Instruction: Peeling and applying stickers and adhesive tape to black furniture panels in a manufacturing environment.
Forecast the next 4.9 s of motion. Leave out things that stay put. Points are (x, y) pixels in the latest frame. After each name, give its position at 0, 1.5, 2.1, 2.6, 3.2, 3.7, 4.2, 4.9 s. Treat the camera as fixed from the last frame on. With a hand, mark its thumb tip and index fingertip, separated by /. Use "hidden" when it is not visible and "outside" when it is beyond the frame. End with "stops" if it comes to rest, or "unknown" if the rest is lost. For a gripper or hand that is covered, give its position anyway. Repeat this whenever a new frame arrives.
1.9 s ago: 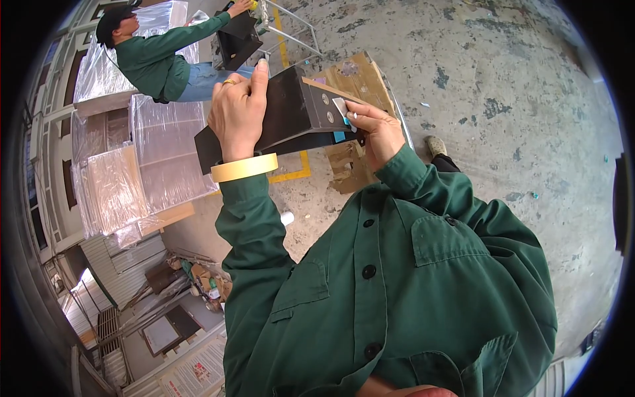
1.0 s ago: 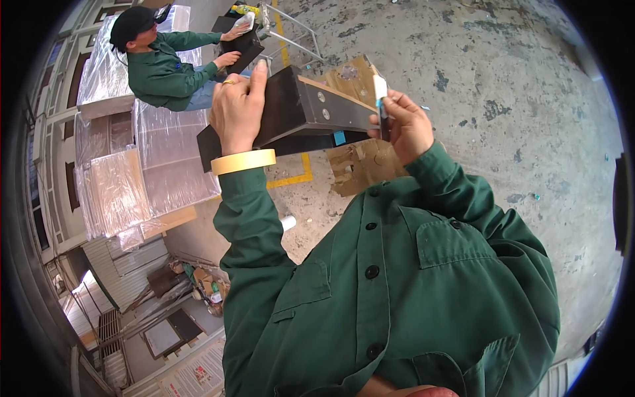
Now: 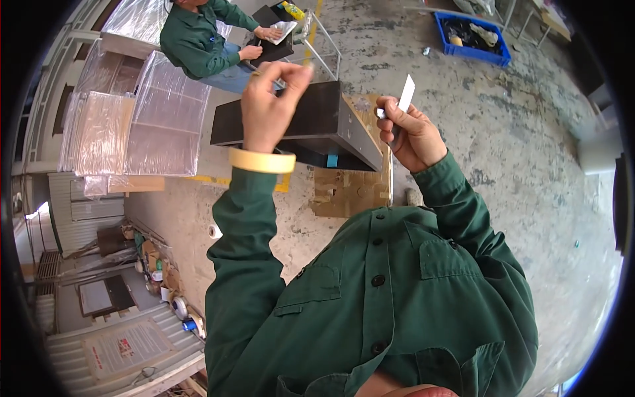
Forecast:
black wooden drawer: (303, 127) (303, 127) (303, 127) (303, 127) (303, 127) (303, 127) (303, 127) (336, 115)
metal scraper blade: (403, 104) (361, 156) (357, 147) (354, 152) (459, 166) (476, 134) (425, 40) hidden
roll of masking tape: (262, 161) (249, 152) (249, 151) (249, 150) (252, 153) (242, 189) (285, 231) (291, 176)
left hand: (314, 75)/(303, 76) (258, 64)/(271, 61) (246, 60)/(262, 72) (249, 58)/(268, 65) (251, 69)/(252, 52) (217, 101)/(230, 87) (279, 182)/(280, 170) (307, 148)/(296, 152)
right hand: (390, 103)/(379, 101) (361, 155)/(363, 141) (359, 148)/(361, 133) (358, 154)/(360, 136) (452, 162)/(445, 160) (462, 129)/(460, 120) (403, 40)/(399, 33) (377, 65)/(376, 47)

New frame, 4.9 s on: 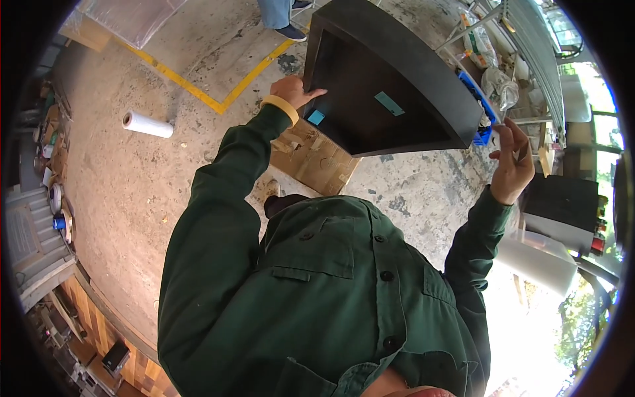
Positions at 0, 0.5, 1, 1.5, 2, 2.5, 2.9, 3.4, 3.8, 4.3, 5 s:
black wooden drawer: (382, 91) (405, 100) (353, 131) (341, 126) stops
roll of masking tape: (281, 107) (284, 119) (308, 77) (330, 89) (359, 151) (369, 171) (363, 168) (366, 167) (367, 164) (366, 165) (344, 140)
blue paper sticker: hidden hidden (402, 151) (402, 151) (402, 151) (402, 151) (401, 148) (400, 146) (397, 150) (392, 155) (378, 124)
left hand: (322, 93)/(303, 87) (322, 97)/(312, 93) (322, 92)/(318, 85) (332, 96)/(331, 93) (380, 155)/(370, 151) (381, 168)/(375, 164) (380, 163)/(372, 164) (381, 165)/(379, 157) (379, 164)/(376, 161) (379, 158)/(379, 165) (367, 138)/(360, 140)
right hand: (505, 129)/(510, 117) (468, 143)/(494, 115) (407, 176)/(410, 171) (378, 181)/(379, 180) (390, 175)/(379, 182) (393, 175)/(381, 183) (390, 177)/(379, 183) (389, 177)/(380, 187) (389, 178)/(381, 185) (386, 178)/(386, 182) (388, 177)/(388, 181)

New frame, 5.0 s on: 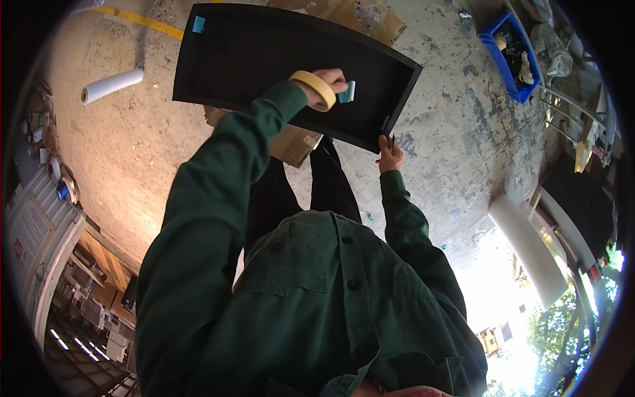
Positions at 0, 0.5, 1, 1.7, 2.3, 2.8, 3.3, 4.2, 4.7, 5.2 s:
metal scraper blade: (392, 143) (403, 149) (415, 125) (408, 131) (399, 138) hidden hidden hidden (412, 113) (413, 116)
roll of masking tape: (313, 89) (298, 160) (264, 211) (253, 172) (379, 128) (369, 133) (377, 140) (315, 50) (323, 52) (323, 52)
blue paper sticker: (346, 92) (311, 239) outside hidden hidden hidden hidden hidden hidden hidden
left hand: (348, 88)/(340, 87) (329, 150)/(323, 140) (296, 192)/(312, 174) (272, 144)/(279, 133) (291, 201)/(300, 192) (277, 191)/(285, 177) (267, 198)/(280, 182) (260, 56)/(256, 73) (282, 35)/(271, 40) (284, 35)/(276, 36)
right hand: (380, 137)/(383, 136) (393, 144)/(390, 145) (401, 125)/(398, 124) (274, 225)/(277, 193) (365, 145)/(376, 141) (362, 153)/(370, 146) (370, 158)/(374, 152) (329, 71)/(327, 60) (416, 120)/(415, 117) (414, 119)/(410, 113)

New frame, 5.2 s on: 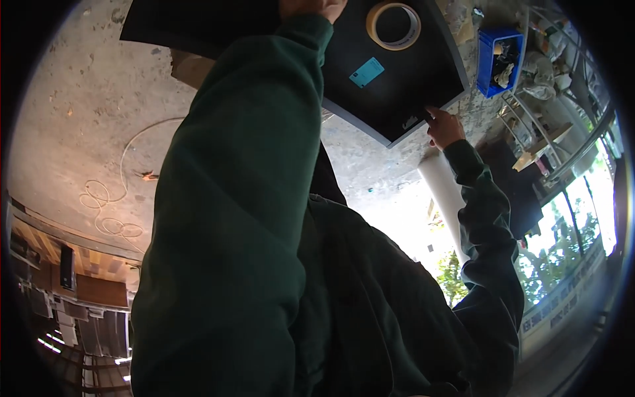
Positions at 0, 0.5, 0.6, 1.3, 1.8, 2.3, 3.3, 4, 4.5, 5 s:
metal scraper blade: (428, 116) (424, 118) (421, 119) (419, 122) (423, 119) (421, 122) (414, 121) (403, 138) (422, 121) (418, 123)
small scrap of sticker residue: (409, 122) (409, 122) (409, 122) (409, 122) (409, 122) (409, 122) (405, 123) (370, 112) stops
right hand: (429, 122)/(424, 110) (428, 127)/(424, 112) (427, 128)/(422, 113) (420, 126)/(418, 115) (426, 124)/(424, 114) (423, 124)/(419, 117) (415, 122)/(410, 122) (402, 142)/(398, 132) (420, 123)/(416, 117) (417, 124)/(413, 119)

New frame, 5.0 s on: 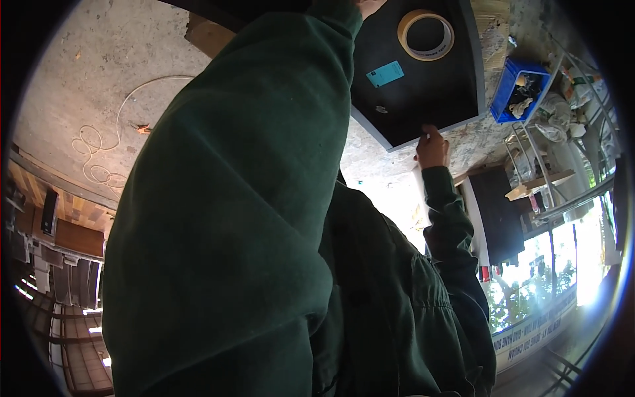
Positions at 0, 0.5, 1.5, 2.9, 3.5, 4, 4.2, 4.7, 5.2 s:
metal scraper blade: (425, 134) (400, 112) (446, 168) (388, 89) (392, 90) (387, 101) (391, 112) (394, 126) (341, 125)
blue paper sticker: (385, 74) (385, 74) (385, 74) (385, 74) (377, 76) (375, 80) (377, 97) (424, 103) (366, 96)
left hand: outside outside outside outside outside outside outside outside (384, 79)/(374, 79)
right hand: (423, 134)/(420, 129) (398, 117)/(400, 112) (431, 164)/(434, 165) (393, 78)/(398, 77) (385, 76)/(391, 78) (381, 90)/(387, 92) (383, 97)/(389, 101) (414, 103)/(421, 99) (359, 86)/(365, 78)

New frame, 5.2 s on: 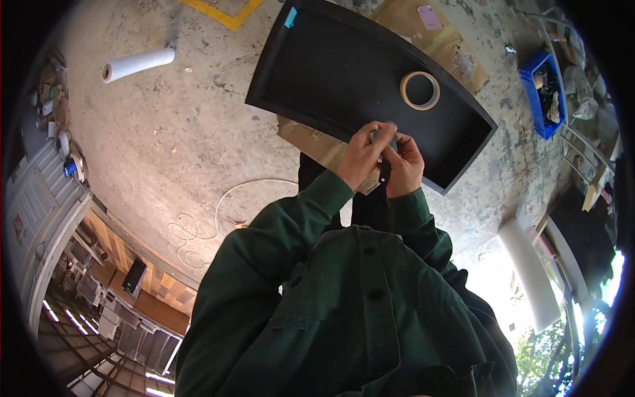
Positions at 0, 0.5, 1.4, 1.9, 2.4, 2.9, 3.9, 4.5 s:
black wooden drawer: (369, 89) (369, 89) (381, 100) (411, 145) (416, 110) (410, 115) (393, 120) (393, 120)
metal scraper blade: (385, 169) (365, 154) (466, 155) (497, 142) hidden hidden (334, 170) (328, 174)
blue paper sticker: (385, 140) (323, 116) hidden hidden hidden hidden hidden hidden
left hand: (393, 127)/(395, 133) (314, 99)/(326, 98) (268, 68)/(247, 71) (298, 173)/(285, 181) (312, 181)/(304, 193) (343, 187)/(334, 204) (351, 87)/(332, 89) (351, 86)/(329, 88)
right hand: (385, 140)/(389, 135) (368, 136)/(370, 133) (457, 150)/(465, 152) (492, 143)/(497, 137) (494, 66)/(495, 61) (480, 40)/(486, 38) (343, 178)/(337, 169) (335, 184)/(330, 178)

